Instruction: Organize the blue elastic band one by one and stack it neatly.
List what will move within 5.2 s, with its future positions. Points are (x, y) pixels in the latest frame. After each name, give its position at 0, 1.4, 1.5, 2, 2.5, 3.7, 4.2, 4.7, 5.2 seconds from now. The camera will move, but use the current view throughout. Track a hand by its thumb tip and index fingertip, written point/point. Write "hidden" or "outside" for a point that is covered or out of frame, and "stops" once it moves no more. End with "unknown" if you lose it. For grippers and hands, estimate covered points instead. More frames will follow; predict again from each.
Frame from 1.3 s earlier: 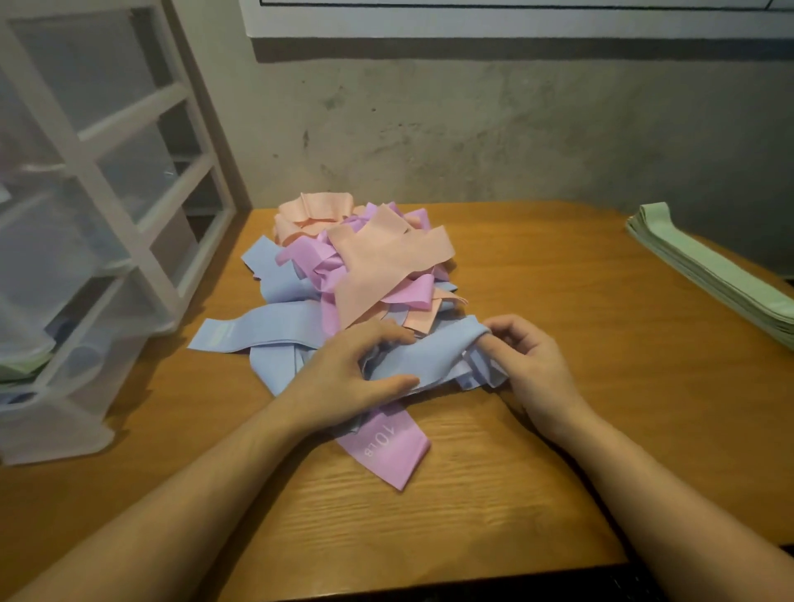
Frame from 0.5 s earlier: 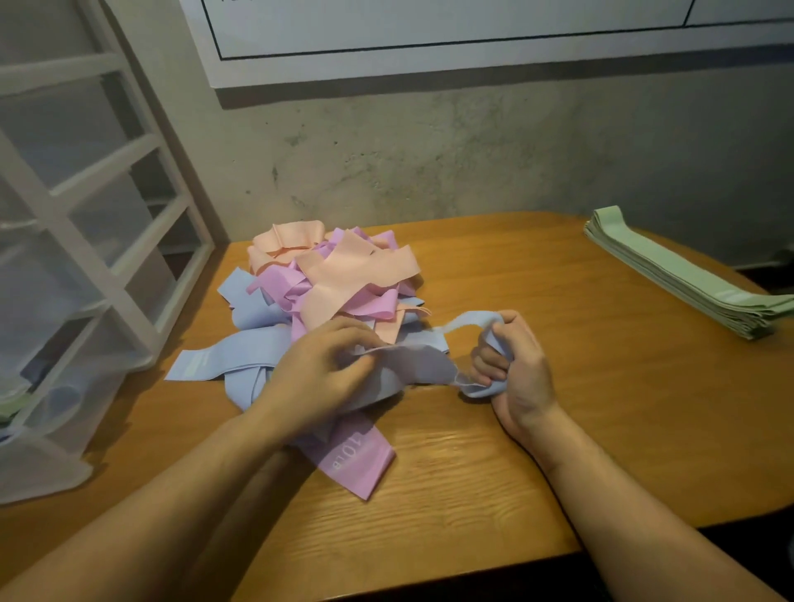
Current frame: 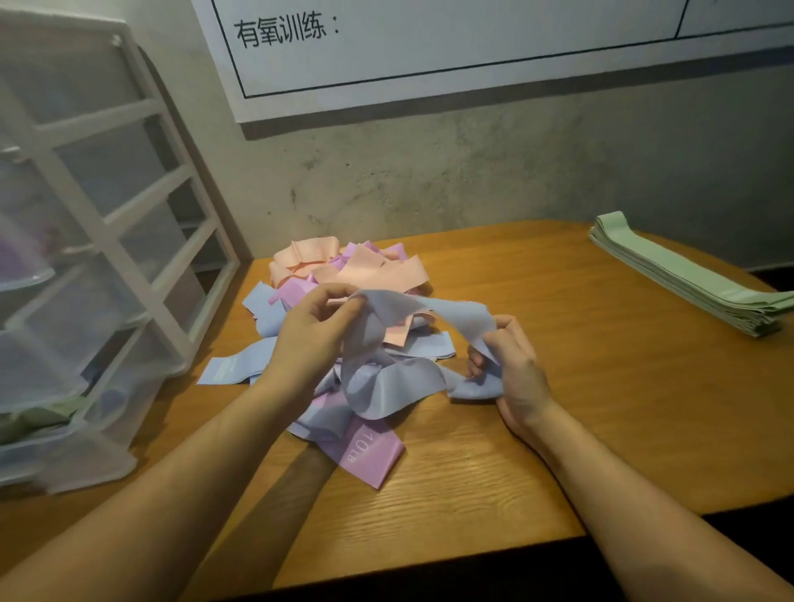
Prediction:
blue elastic band: (416, 341) (635, 425) (682, 466) (580, 366) (573, 351) (560, 419) stops
left hand: (358, 296)/(364, 291) (521, 232)/(546, 253) (539, 240)/(562, 251) (496, 234)/(513, 231) (501, 242)/(516, 236) (477, 333)/(488, 331) (390, 371)/(398, 351) (404, 343)/(401, 334) (405, 350)/(384, 331)
right hand: (482, 341)/(481, 334) (533, 256)/(540, 264) (544, 257)/(549, 266) (571, 310)/(547, 330) (565, 353)/(556, 356) (509, 348)/(506, 340) (444, 349)/(439, 343) (412, 350)/(415, 348) (446, 302)/(441, 319)

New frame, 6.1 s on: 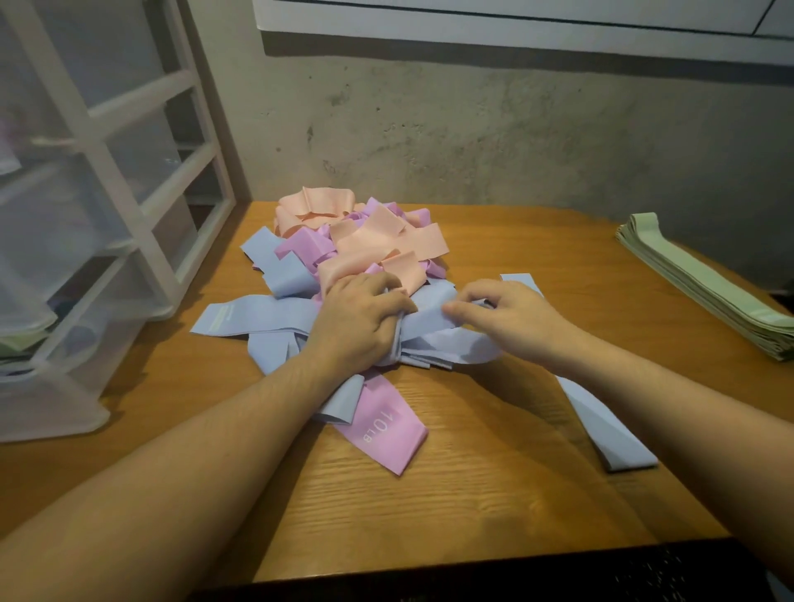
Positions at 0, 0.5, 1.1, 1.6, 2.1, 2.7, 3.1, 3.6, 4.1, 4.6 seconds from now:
blue elastic band: (449, 333) (485, 316) (441, 335) (528, 362) (590, 394) outside outside outside outside outside
left hand: (393, 306)/(407, 309) (415, 314)/(409, 306) (425, 340)/(407, 309) (446, 318)/(443, 305) (506, 314)/(518, 303) (659, 460)/(672, 348) (684, 492)/(673, 429) (767, 474)/(734, 412) outside/(789, 356) outside
right hand: (443, 304)/(451, 324) (507, 255)/(492, 282) (448, 326)/(455, 325) (517, 294)/(508, 302) (563, 321)/(553, 324) outside outside outside outside/(774, 326) outside

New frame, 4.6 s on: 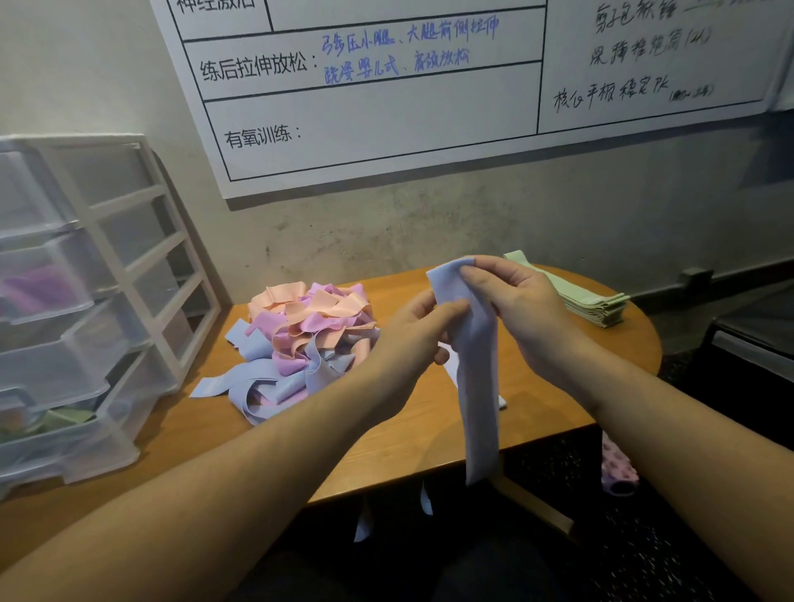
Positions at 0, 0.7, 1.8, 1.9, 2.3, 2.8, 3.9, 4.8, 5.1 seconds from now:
blue elastic band: (476, 366) (473, 328) (457, 365) (456, 367) (457, 369) (459, 370) (442, 344) stops
blue elastic band: hidden hidden hidden hidden hidden hidden hidden (321, 356) (333, 341)
left hand: (466, 301)/(474, 296) (444, 269)/(448, 263) (424, 310)/(423, 306) (423, 311)/(423, 303) (425, 314)/(422, 307) (426, 307)/(429, 310) (314, 347)/(314, 329) (330, 397)/(306, 348) (348, 377)/(324, 318)
right hand: (465, 268)/(456, 263) (469, 313)/(467, 324) (474, 374)/(466, 374) (475, 375)/(467, 374) (469, 376)/(469, 374) (467, 375)/(458, 363) (374, 348)/(362, 339) (329, 345)/(326, 349) (351, 321)/(340, 325)

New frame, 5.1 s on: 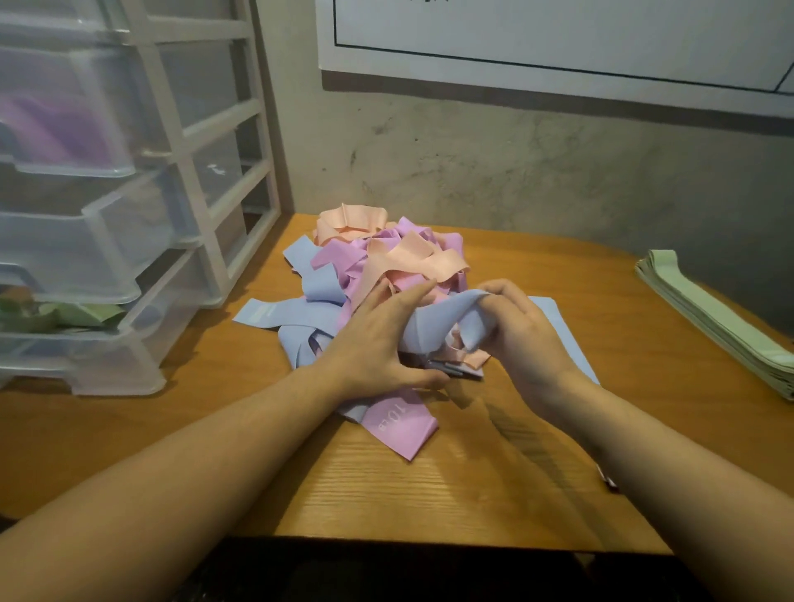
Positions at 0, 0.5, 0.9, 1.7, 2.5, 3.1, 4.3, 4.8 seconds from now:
blue elastic band: (444, 320) (482, 299) (478, 346) (440, 341) (458, 312) (494, 317) (479, 430) (507, 395)
peach elastic band: hidden hidden (404, 276) (397, 287) (358, 321) (415, 350) (394, 334) (345, 320)
left hand: (446, 371)/(432, 280) (437, 353)/(432, 297) (435, 341)/(440, 312) (371, 281)/(385, 274) (369, 282)/(379, 264) (416, 352)/(422, 339) (383, 307)/(367, 326) (511, 381)/(498, 349)
right hand: (477, 300)/(462, 303) (532, 277)/(516, 280) (514, 292)/(513, 306) (474, 323)/(476, 323) (489, 289)/(494, 300) (521, 261)/(514, 274) (482, 392)/(498, 403) (515, 348)/(528, 364)

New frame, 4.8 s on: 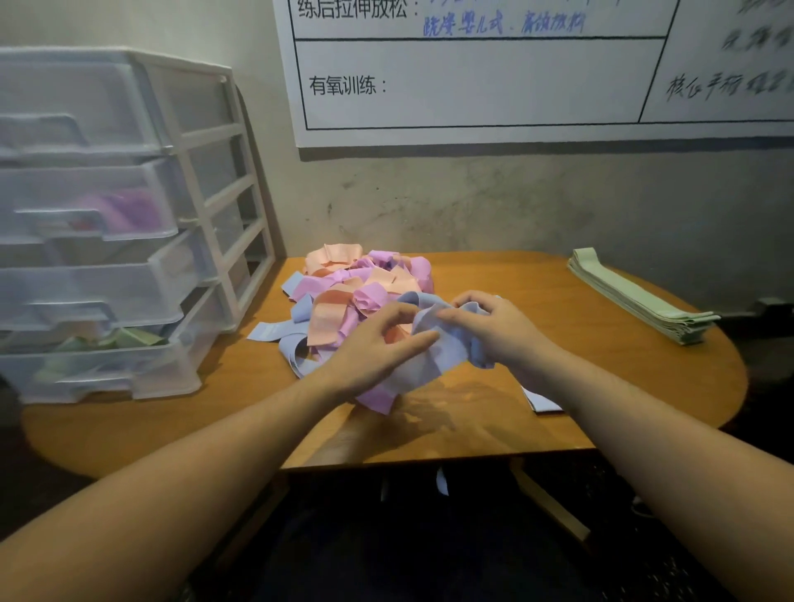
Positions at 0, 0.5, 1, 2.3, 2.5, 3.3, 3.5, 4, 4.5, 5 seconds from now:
blue elastic band: (437, 341) (455, 343) (466, 398) (454, 429) (465, 433) (478, 403) (488, 380) (506, 336) (517, 350) (514, 359)
left hand: (436, 330)/(431, 316) (443, 365)/(411, 340) (462, 387)/(466, 378) (464, 360)/(466, 353) (471, 378)/(470, 368) (490, 340)/(494, 333) (471, 306)/(476, 298) (484, 279)/(484, 273) (496, 289)/(494, 285) (490, 300)/(484, 281)
right hand: (434, 308)/(447, 319) (468, 310)/(453, 320) (484, 344)/(466, 354) (483, 372)/(498, 351) (493, 371)/(489, 358) (501, 359)/(505, 342) (496, 375)/(508, 359) (526, 352)/(524, 330) (531, 360)/(525, 346) (540, 367)/(538, 369)

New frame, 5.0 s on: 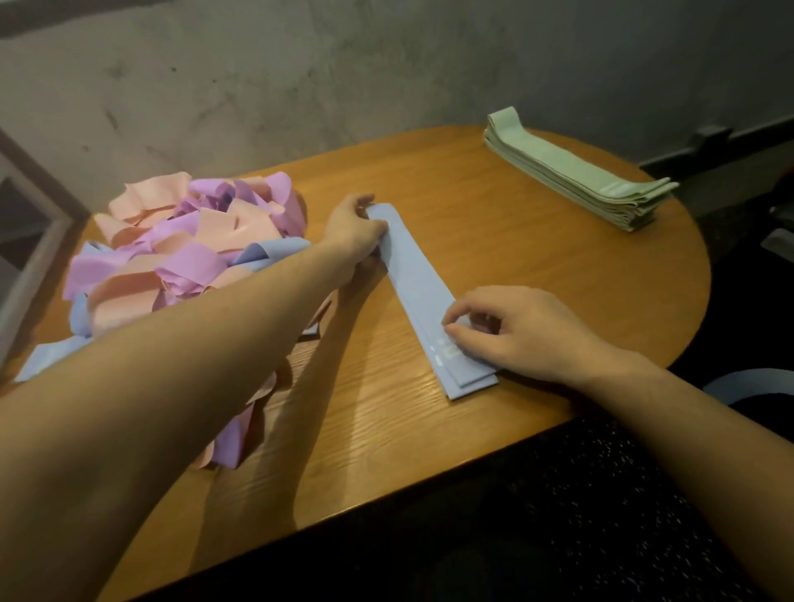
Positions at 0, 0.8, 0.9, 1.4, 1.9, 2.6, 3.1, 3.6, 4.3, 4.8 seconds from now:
blue elastic band: (426, 298) (427, 298) (424, 298) (443, 348) stops
blue elastic band: (270, 252) (270, 252) (270, 252) (270, 252) (270, 252) (255, 254) (276, 246) (344, 265) (324, 293) (312, 282)
left hand: (380, 222)/(369, 193) (365, 219)/(368, 201) (366, 219)/(372, 201) (284, 242)/(302, 231) (197, 298)/(216, 300) (240, 283)/(221, 243) (238, 277)/(227, 236) (275, 251)/(293, 248) (219, 213)/(232, 179) (263, 169)/(241, 119)
right hand: (449, 327)/(448, 327) (463, 401)/(451, 371) (461, 395)/(450, 368) (401, 318)/(399, 312) (305, 272)/(297, 268) (272, 242)/(268, 228) (306, 220)/(289, 204) (329, 219)/(310, 190) (314, 255)/(310, 258) (326, 264)/(313, 263)

